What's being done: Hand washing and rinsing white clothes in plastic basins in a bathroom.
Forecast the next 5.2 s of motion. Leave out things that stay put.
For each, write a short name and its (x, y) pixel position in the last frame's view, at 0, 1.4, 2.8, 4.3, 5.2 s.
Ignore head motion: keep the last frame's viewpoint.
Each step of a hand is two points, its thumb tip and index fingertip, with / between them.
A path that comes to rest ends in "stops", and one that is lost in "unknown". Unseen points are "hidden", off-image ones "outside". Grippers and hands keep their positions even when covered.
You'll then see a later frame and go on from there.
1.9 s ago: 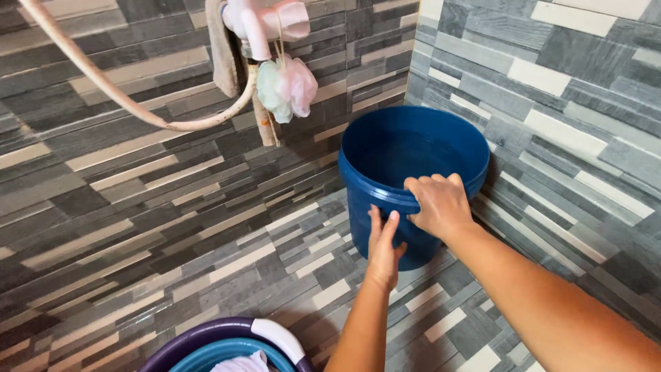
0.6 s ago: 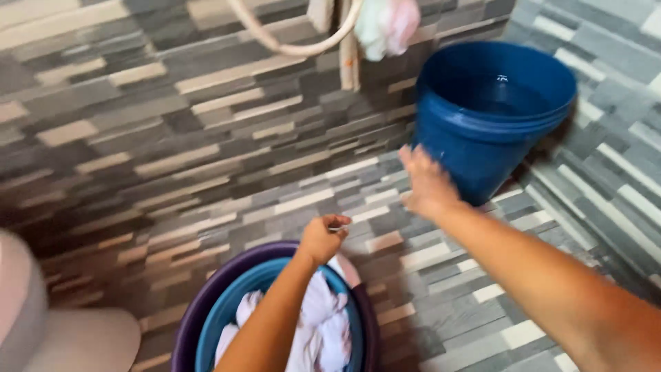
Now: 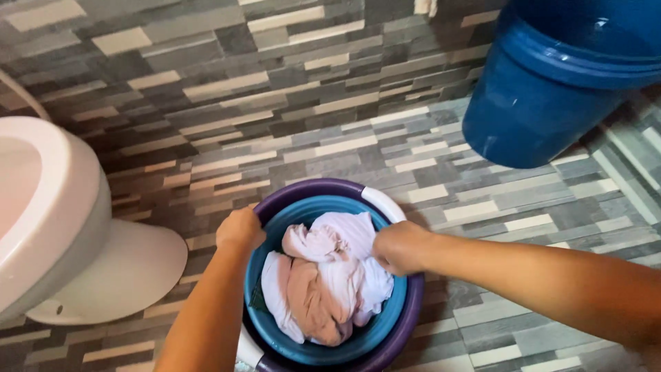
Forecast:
purple basin with white handles: (328, 279) (404, 240) (459, 230) (459, 230) (455, 225)
small teal basin: (325, 279) (407, 237) (445, 217) (271, 313) (300, 288)
left hand: (260, 230)/(258, 215) (335, 230)/(329, 230) (382, 216)/(378, 211) (225, 239)/(208, 253) (368, 172)/(356, 153)
right hand: (390, 269)/(386, 261) (469, 251)/(464, 242) (496, 201)/(504, 167) (348, 323)/(353, 313) (400, 287)/(392, 251)

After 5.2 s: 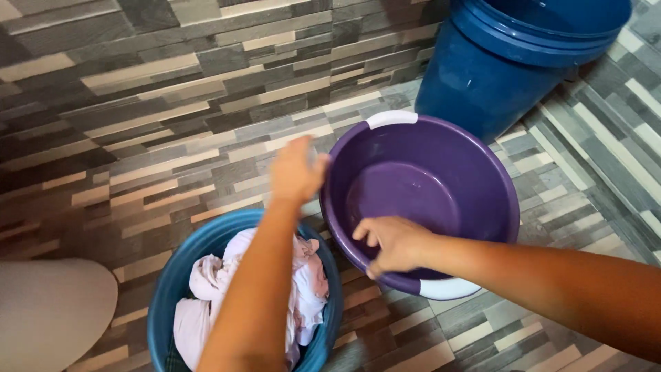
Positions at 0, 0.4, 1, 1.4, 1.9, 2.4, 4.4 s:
purple basin with white handles: (419, 204) (419, 177) (395, 160) stops
left hand: (324, 158)/(309, 139) (338, 166)/(344, 144) (381, 160)/(374, 138) (420, 100)/(426, 91) outside outside (401, 121)/(406, 127)
right hand: (371, 275)/(357, 238) (427, 258)/(399, 242) (432, 196)/(411, 177) (447, 107)/(437, 103) outside outside unknown

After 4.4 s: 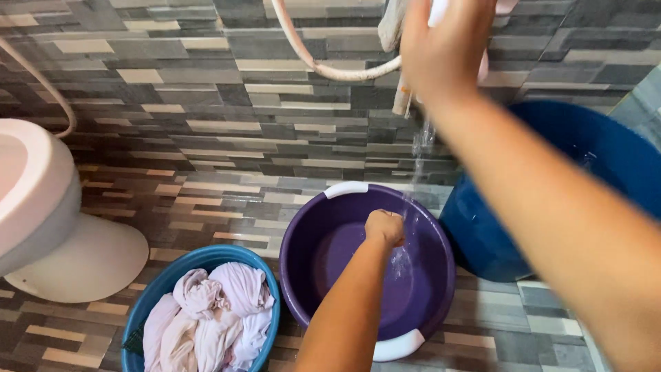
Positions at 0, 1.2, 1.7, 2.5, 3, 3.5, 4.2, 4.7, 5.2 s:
purple basin with white handles: (367, 271) (378, 265) (384, 272) (375, 277) stops
twisted pale pink garment: (222, 289) (222, 289) (222, 289) (222, 289) (222, 289) (238, 259) (160, 268) (202, 254) (201, 256)
left hand: (396, 214)/(400, 221) (420, 322)/(409, 328) (422, 332)/(409, 333) (366, 297)/(364, 297) (335, 293)/(334, 285) (272, 277)/(243, 234) (145, 283)/(132, 282) (202, 274)/(181, 263) (219, 264)/(217, 249)

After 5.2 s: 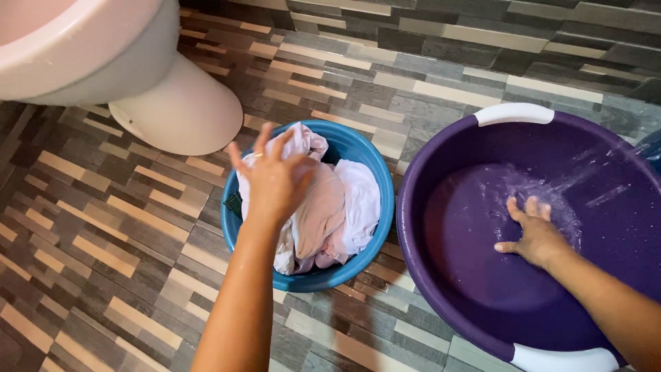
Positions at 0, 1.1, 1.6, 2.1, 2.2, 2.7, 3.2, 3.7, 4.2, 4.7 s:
white shirt with green collar: (358, 205) (358, 205) (358, 205) (356, 197) (364, 187) (551, 99) (505, 221) (492, 235) (506, 284) (502, 277)
left hand: (308, 175)/(307, 158) (224, 158)/(214, 164) (178, 270)/(156, 245) (309, 226)/(279, 164) (340, 226)/(314, 157) (467, 148)/(447, 77) (494, 282)/(488, 240) (492, 322)/(475, 288) (461, 230)/(458, 225) (474, 212)/(472, 195)
right hand: (497, 249)/(509, 198) (409, 233)/(399, 211) (375, 236)/(374, 209) (375, 181)/(379, 171) (391, 157)/(385, 157) outside/(596, 52) (566, 224)/(561, 204) (520, 269)/(514, 249) (516, 244)/(544, 237) (544, 227)/(536, 221)

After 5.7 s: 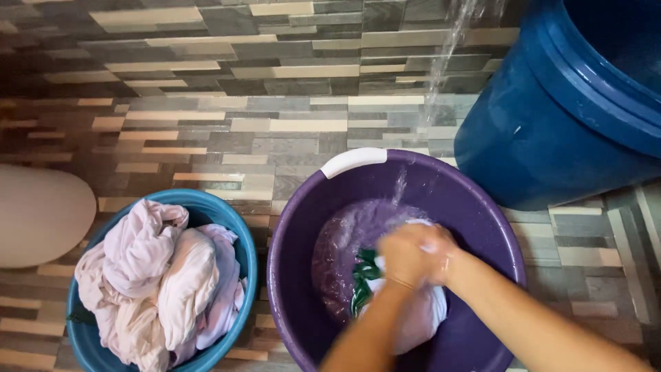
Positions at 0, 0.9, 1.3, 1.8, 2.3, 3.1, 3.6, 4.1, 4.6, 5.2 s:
white shirt with green collar: (405, 289) (398, 274) (408, 259) (407, 268) (428, 275) (408, 263) (430, 264) (406, 270) (407, 283) (410, 266)
left hand: (402, 220)/(391, 224) (343, 238)/(357, 214) (359, 238)/(359, 223) (390, 226)/(378, 203) (458, 264)/(444, 253) (386, 210)/(370, 191) (479, 294)/(468, 270) (418, 229)/(399, 206) (454, 259)/(438, 239) (415, 208)/(393, 201)
right hand: (419, 225)/(410, 233) (405, 231)/(401, 230) (460, 223)/(448, 220) (458, 240)/(452, 236) (440, 224)/(418, 226) (463, 230)/(443, 234) (436, 221)/(406, 224) (436, 233)/(416, 229) (474, 222)/(426, 229) (445, 227)/(436, 232)

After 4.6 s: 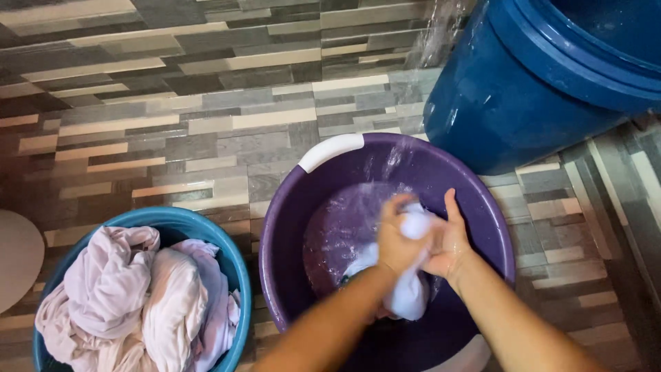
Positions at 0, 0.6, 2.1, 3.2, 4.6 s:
white shirt with green collar: (401, 263) (400, 247) (380, 255) (392, 258) (399, 257)
left hand: (443, 233)/(424, 216) (398, 189)/(375, 186) (349, 211)/(340, 197) (356, 227)/(352, 212) (388, 199)/(373, 184)
right hand: (454, 193)/(409, 207) (428, 203)/(419, 208) (378, 234)/(394, 189) (389, 241)/(399, 204) (437, 213)/(408, 219)

